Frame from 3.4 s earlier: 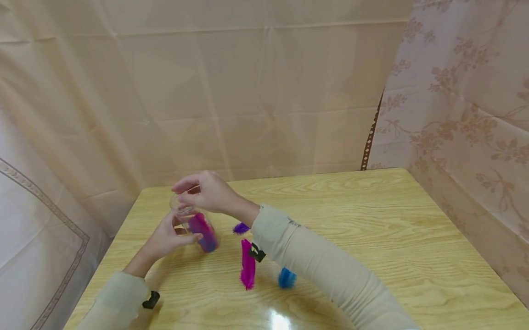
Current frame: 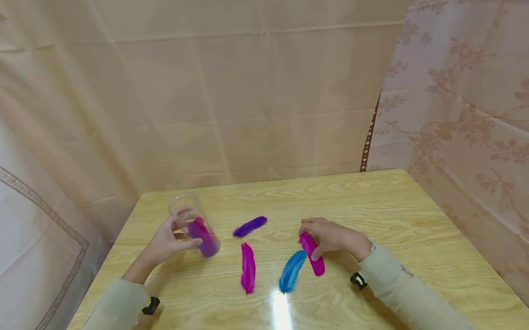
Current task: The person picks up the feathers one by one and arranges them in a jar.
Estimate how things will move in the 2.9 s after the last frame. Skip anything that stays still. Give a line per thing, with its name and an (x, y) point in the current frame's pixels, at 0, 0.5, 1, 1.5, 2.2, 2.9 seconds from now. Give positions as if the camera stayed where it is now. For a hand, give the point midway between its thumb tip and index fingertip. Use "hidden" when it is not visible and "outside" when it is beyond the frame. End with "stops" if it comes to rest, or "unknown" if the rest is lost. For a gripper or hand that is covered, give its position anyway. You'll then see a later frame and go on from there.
magenta feather: (312, 254) (313, 255) (313, 253) (314, 252) (313, 240) (301, 228)
right hand: (307, 248) (307, 248) (307, 248) (308, 247) (300, 228) (288, 216)

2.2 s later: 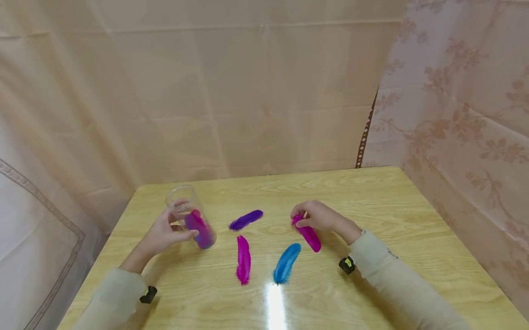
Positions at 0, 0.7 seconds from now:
magenta feather: (308, 234) (296, 222)
right hand: (295, 222) (284, 211)

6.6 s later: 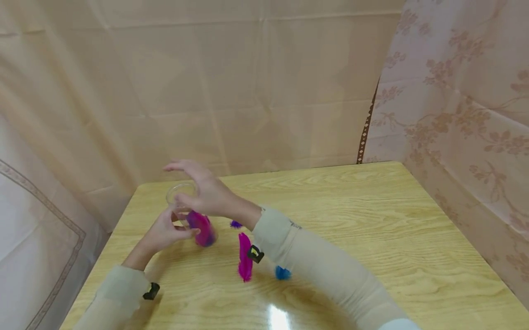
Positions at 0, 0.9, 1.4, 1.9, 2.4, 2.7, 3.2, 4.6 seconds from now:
blue feather: (283, 272) (283, 272) (283, 272) (285, 264) (288, 265) (285, 262) (276, 262) (242, 241)
right hand: (170, 182) (252, 233) (277, 257) (287, 263) (292, 267) (288, 264) (280, 260) (249, 238)

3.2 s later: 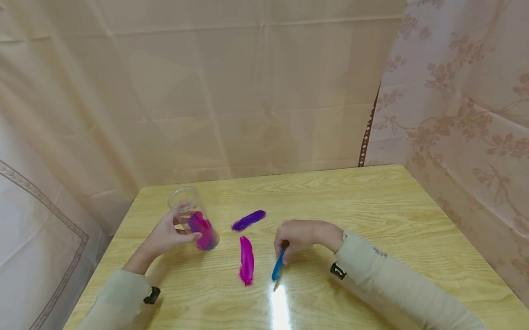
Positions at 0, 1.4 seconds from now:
blue feather: (279, 263) (245, 241)
right hand: (282, 263) (251, 241)

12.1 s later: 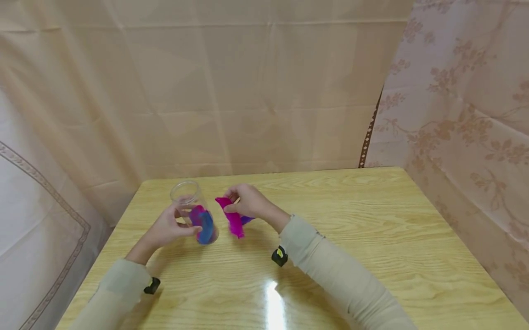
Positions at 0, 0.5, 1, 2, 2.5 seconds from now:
magenta feather: (232, 216) (222, 206) (211, 192) (180, 167) (178, 176)
right hand: (225, 207) (214, 196) (204, 182) (172, 159) (169, 168)

